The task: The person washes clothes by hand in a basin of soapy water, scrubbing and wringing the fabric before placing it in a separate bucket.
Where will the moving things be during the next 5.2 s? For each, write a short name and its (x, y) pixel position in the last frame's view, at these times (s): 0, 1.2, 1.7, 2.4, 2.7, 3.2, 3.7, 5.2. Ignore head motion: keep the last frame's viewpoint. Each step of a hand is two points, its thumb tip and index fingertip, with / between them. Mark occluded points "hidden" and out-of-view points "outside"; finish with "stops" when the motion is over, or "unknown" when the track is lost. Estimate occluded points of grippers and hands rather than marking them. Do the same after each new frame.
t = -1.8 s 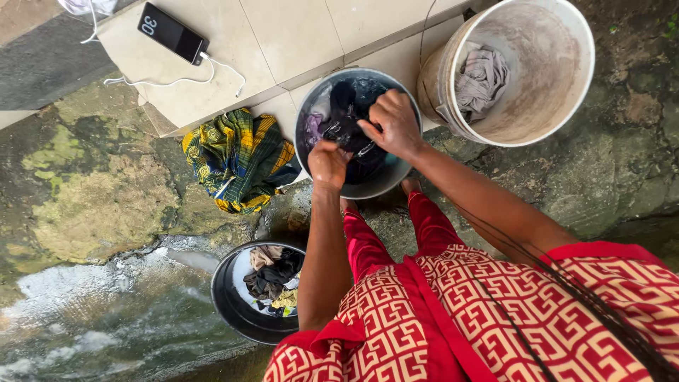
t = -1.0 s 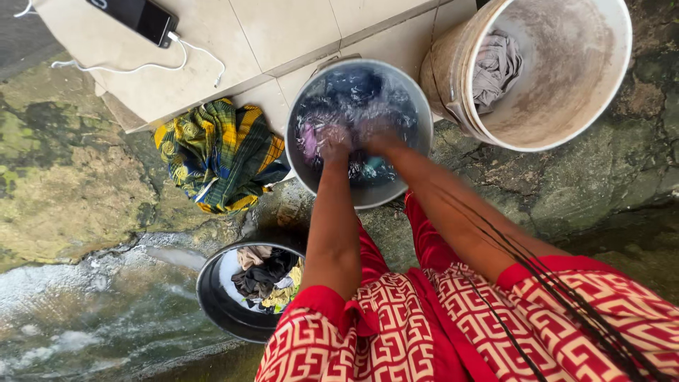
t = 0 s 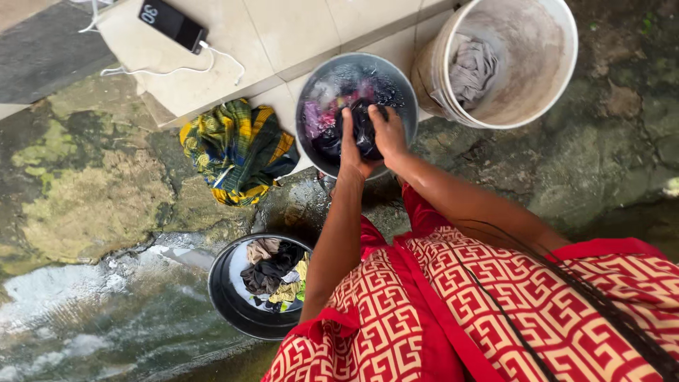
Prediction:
black garment: (363, 127) (357, 129) (360, 127) (366, 130) (355, 121) (367, 115) (496, 66) (487, 52)
hot pink patterned garment: (359, 93) (359, 93) (359, 93) (359, 93) (359, 93) (359, 93) (398, 92) (360, 127)
left hand: (339, 118)/(372, 116) (378, 143)/(378, 147) (377, 134)/(353, 131) (390, 148)/(386, 153) (369, 130)/(358, 137) (381, 135)/(367, 133) (360, 120)/(354, 116) (324, 138)/(325, 139)
right hand: (373, 110)/(374, 111) (344, 123)/(342, 104) (343, 99)/(347, 105) (338, 90)/(355, 108) (333, 79)/(345, 104) (361, 91)/(362, 93) (519, 75)/(500, 85) (376, 106)/(382, 106)

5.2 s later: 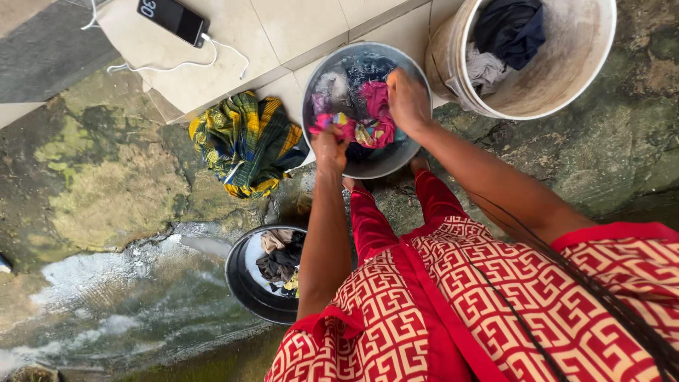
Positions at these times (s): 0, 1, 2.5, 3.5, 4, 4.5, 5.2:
hot pink patterned garment: (366, 125) (389, 79) (360, 89) (386, 88) (363, 113) (353, 132) (361, 134)
left hand: (333, 128)/(334, 129) (362, 114)/(338, 107) (345, 111)/(357, 101) (345, 118)/(338, 119) (355, 103)/(366, 109) (337, 126)/(340, 129) (363, 121)/(377, 117)
right hand: (388, 91)/(393, 91) (371, 120)/(378, 84) (336, 116)/(344, 115) (364, 130)/(364, 125) (360, 127)/(357, 99) (363, 141)/(362, 125) (366, 91)/(346, 100)

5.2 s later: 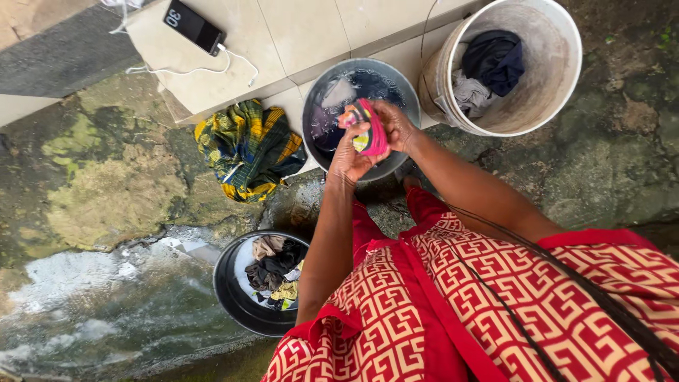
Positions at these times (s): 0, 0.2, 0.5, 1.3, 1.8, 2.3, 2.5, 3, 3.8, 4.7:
hot pink patterned garment: (370, 131) (370, 127) (377, 137) (367, 128) (386, 138) (359, 115) (358, 118) (452, 98) (479, 67) (479, 67)
navy blue garment: (329, 136) (329, 136) (329, 136) (329, 136) (329, 136) (329, 136) (329, 136) (348, 121) (372, 118) (373, 100)
left hand: (369, 124)/(382, 123) (352, 121)/(382, 115) (356, 131)/(392, 134) (381, 135)/(371, 138) (380, 148)/(395, 141) (384, 118)/(367, 114) (381, 123)/(359, 122) (364, 139)/(349, 131) (363, 133)/(369, 145) (343, 136)/(343, 122)
right hand: (373, 97)/(353, 106) (382, 92)/(342, 106) (360, 102)/(345, 98) (357, 103)/(355, 108) (360, 111)/(353, 116) (351, 83)/(349, 89) (359, 90)/(356, 94) (463, 56)/(457, 60) (374, 124)/(378, 97) (380, 143)/(363, 131)

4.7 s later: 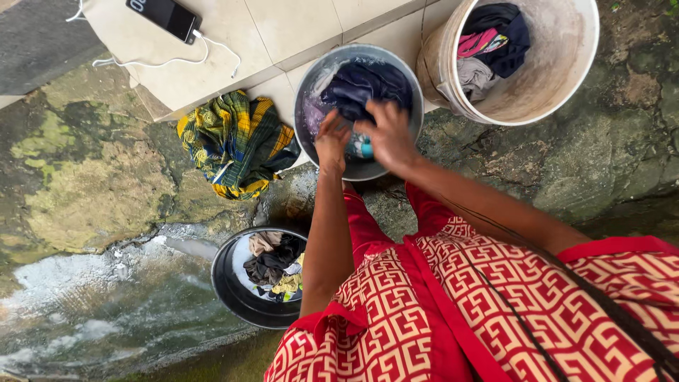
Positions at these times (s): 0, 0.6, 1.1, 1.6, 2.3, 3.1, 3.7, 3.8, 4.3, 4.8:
navy blue garment: (366, 89) (384, 89) hidden hidden hidden hidden hidden hidden (367, 155) (367, 155)
white garment: hidden (351, 95) (349, 112) (358, 166) (346, 140) (343, 120) (353, 128) (354, 130) (352, 135) (345, 143)
pale gray-white garment: hidden hidden hidden (359, 79) (360, 82) (375, 84) stops
coral pink garment: hidden hidden hidden (358, 133) (352, 95) stops
lilac garment: (313, 114) (313, 114) (318, 119) (332, 113) (323, 107) stops
left hand: (336, 128)/(335, 112) (330, 132)/(313, 131) (322, 114)/(333, 117) (329, 121)/(342, 114) (349, 134)/(338, 130) (339, 113)/(352, 109) (338, 134)/(332, 133) (344, 136)/(338, 134) (342, 127)/(337, 131) (330, 127)/(337, 127)
right hand: (375, 135)/(356, 124) (354, 107)/(362, 91) (361, 114)/(363, 105) (359, 108)/(358, 101) (365, 117)/(366, 94) (324, 143)/(331, 141) (361, 137)/(350, 114) (360, 135)/(351, 114) (355, 127)/(360, 123) (343, 128)/(342, 131)

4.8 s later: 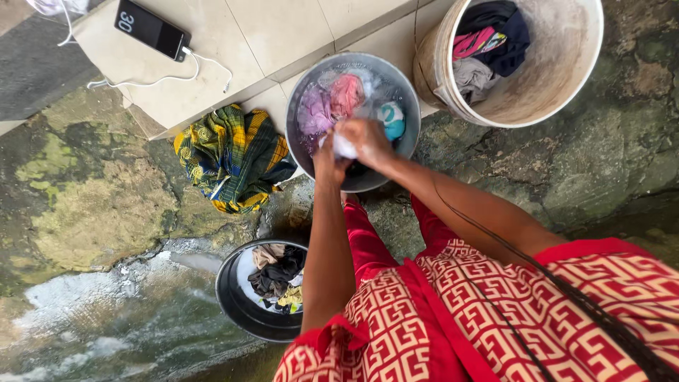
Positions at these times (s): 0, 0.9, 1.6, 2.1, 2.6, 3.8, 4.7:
white garment: (344, 145) (350, 120) (370, 128) (369, 161) (370, 144) (346, 144) (372, 155)
left hand: (327, 131)/(335, 130) (349, 138)/(335, 130) (365, 137)/(364, 126) (343, 112)/(362, 112) (373, 140)/(372, 122) (365, 138)/(350, 137) (387, 161)/(391, 162)
right hand: (340, 131)/(340, 134) (363, 134)/(361, 120) (373, 118)/(371, 106) (381, 175)/(366, 160) (376, 99)/(351, 104) (345, 91)/(349, 113) (332, 107)/(356, 132)

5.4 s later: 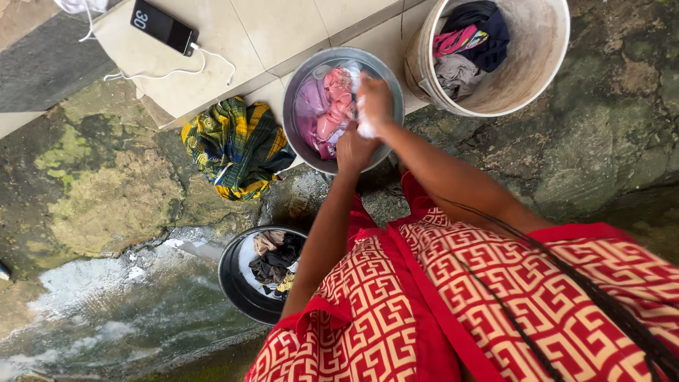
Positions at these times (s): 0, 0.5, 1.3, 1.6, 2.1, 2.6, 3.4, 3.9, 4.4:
white garment: (365, 123) (487, 80) (471, 92) stops
pale gray-white garment: (352, 74) (363, 76) (334, 119) (358, 121) (335, 161) (356, 92) stops
coral pink garment: (336, 102) (336, 102) (336, 102) (328, 78) (299, 82) (319, 90) (338, 94) (285, 199) (278, 235)
left hand: (379, 138)/(358, 128) (365, 93)/(364, 90) (323, 112)/(341, 122) (345, 114)/(362, 119) (341, 126)/(338, 119) (334, 125)/(316, 122) (351, 133)/(339, 136) (318, 136)/(326, 122) (307, 122)/(331, 120)
right hand: (361, 73)/(361, 97) (468, 44)/(460, 44) (316, 141)/(317, 134) (348, 94)/(352, 97) (312, 156)/(316, 145) (352, 146)/(345, 109) (354, 128)/(352, 116) (349, 127)/(339, 108) (347, 162)/(321, 141)

